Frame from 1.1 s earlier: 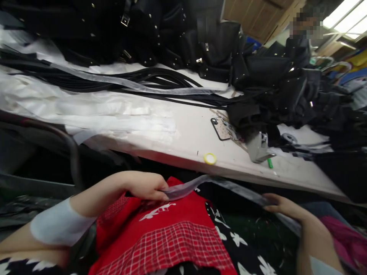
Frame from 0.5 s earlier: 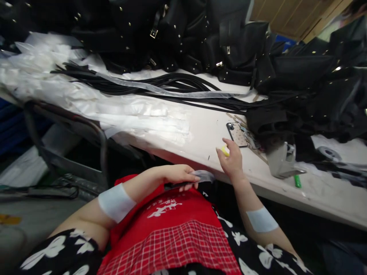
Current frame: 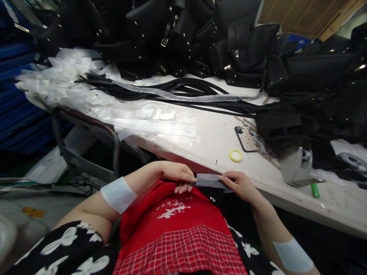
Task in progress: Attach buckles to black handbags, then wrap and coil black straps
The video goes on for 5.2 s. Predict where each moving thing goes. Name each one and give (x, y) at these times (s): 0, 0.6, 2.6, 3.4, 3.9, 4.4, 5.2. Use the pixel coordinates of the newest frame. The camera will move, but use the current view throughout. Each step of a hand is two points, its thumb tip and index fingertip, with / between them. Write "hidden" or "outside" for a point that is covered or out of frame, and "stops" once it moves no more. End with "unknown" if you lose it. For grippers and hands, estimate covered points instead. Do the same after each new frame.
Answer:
black strap in translucent sleeve: (210, 181) (209, 166) (219, 172) (207, 166) (208, 166) (203, 151) (210, 153)
left hand: (198, 181)/(188, 193) (182, 136)/(188, 144) (222, 162)/(221, 173) (204, 144)/(205, 168) (214, 168)/(198, 172) (196, 130)/(208, 148) (208, 157)/(208, 160)
right hand: (220, 178)/(223, 187) (213, 177)/(209, 181) (217, 179)/(213, 166) (214, 176)/(212, 167) (215, 169)/(212, 175) (211, 154)/(199, 150) (209, 162)/(208, 158)

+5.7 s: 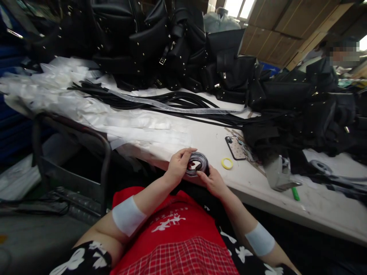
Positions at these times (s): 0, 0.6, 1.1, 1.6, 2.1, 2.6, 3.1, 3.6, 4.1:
black strap in translucent sleeve: (196, 164) (195, 203) (188, 203) (189, 200) (190, 200) (189, 200) (189, 199) (193, 203) (192, 203)
white paper strip: hidden hidden hidden hidden hidden (255, 168) (242, 191) (210, 212) (198, 196)
left hand: (193, 152)/(197, 153) (196, 189)/(197, 188) (197, 191)/(192, 197) (200, 187)/(193, 193) (200, 187)/(194, 193) (199, 187)/(194, 193) (196, 182)/(197, 191) (202, 188)/(202, 195) (198, 190)/(196, 197)
right hand: (197, 171)/(196, 165) (193, 202)/(194, 202) (200, 194)/(199, 196) (261, 168)/(257, 168) (261, 169)/(261, 169) (256, 173)/(256, 175) (247, 192)/(242, 193) (218, 212)/(218, 218) (202, 204)/(207, 207)

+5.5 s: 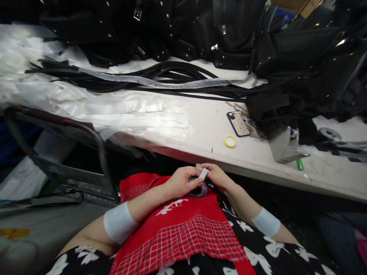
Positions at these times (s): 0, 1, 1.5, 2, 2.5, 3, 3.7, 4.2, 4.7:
black strap in translucent sleeve: (198, 187) (200, 187) (199, 174) (218, 169) (224, 166) (222, 169) (215, 159) (211, 153) (232, 150)
white paper strip: (203, 174) (203, 178) (204, 169) (223, 165) (218, 162) (216, 163) (216, 157) (211, 151) (223, 156)
left hand: (203, 181)/(205, 182) (205, 181)/(202, 173) (207, 164)/(209, 164) (227, 165)/(224, 160) (225, 159)/(220, 157) (221, 161)/(217, 158) (221, 158)/(219, 152) (213, 151)/(210, 145) (215, 155)/(218, 147)
right hand: (199, 166)/(199, 172) (202, 176)/(202, 176) (209, 180)/(202, 163) (226, 176)/(221, 159) (329, 147)/(314, 149) (309, 157)/(306, 162) (223, 162)/(222, 166) (216, 160)/(212, 160) (229, 158)/(226, 148)

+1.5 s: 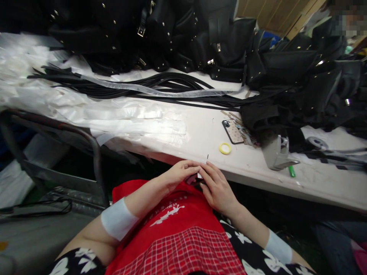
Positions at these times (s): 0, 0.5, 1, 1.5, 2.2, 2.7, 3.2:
black strap in translucent sleeve: (194, 180) (213, 174) (218, 172) (216, 174) (210, 165) (206, 159) (225, 156)
white paper strip: (199, 175) (218, 171) (213, 168) (211, 169) (211, 163) (206, 157) (218, 162)
left hand: (202, 170)/(204, 171) (221, 171)/(219, 166) (220, 166)/(215, 163) (216, 167)/(212, 165) (215, 164)/(214, 158) (208, 157)/(206, 152) (210, 161)/(213, 154)
right hand: (204, 186)/(197, 169) (220, 183)/(216, 165) (315, 155)/(303, 156) (299, 165)/(297, 169) (217, 168)/(217, 172) (211, 166)/(208, 166) (223, 164)/(221, 155)

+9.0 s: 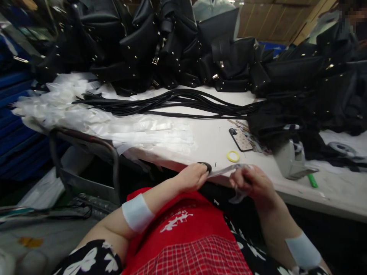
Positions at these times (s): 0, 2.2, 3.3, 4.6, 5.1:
black strap in translucent sleeve: (225, 170) (225, 177) (207, 171) (202, 184) (202, 170)
left hand: (210, 173)/(207, 177) (219, 178)/(211, 190) (211, 153)/(210, 177) (212, 169)/(213, 165) (203, 153)/(204, 158)

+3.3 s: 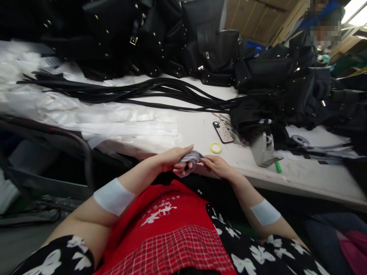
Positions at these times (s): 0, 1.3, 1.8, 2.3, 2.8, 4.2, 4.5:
black strap in translucent sleeve: (189, 162) (184, 175) (184, 161) (189, 180) (187, 179) (193, 166) (195, 169)
green lighter: (278, 167) (278, 167) (278, 167) (278, 167) (278, 167) (281, 162) (256, 163)
left hand: (193, 144)/(191, 167) (194, 160)/(196, 156) (185, 145)/(187, 150) (191, 167)/(192, 166) (186, 165)/(187, 166) (204, 152)/(200, 157) (204, 155)/(203, 161)
right hand: (201, 159)/(201, 167) (185, 171)/(189, 178) (185, 161)/(187, 166) (191, 176)/(191, 176) (187, 178)/(188, 178) (272, 160)/(273, 162) (249, 166)/(243, 173)

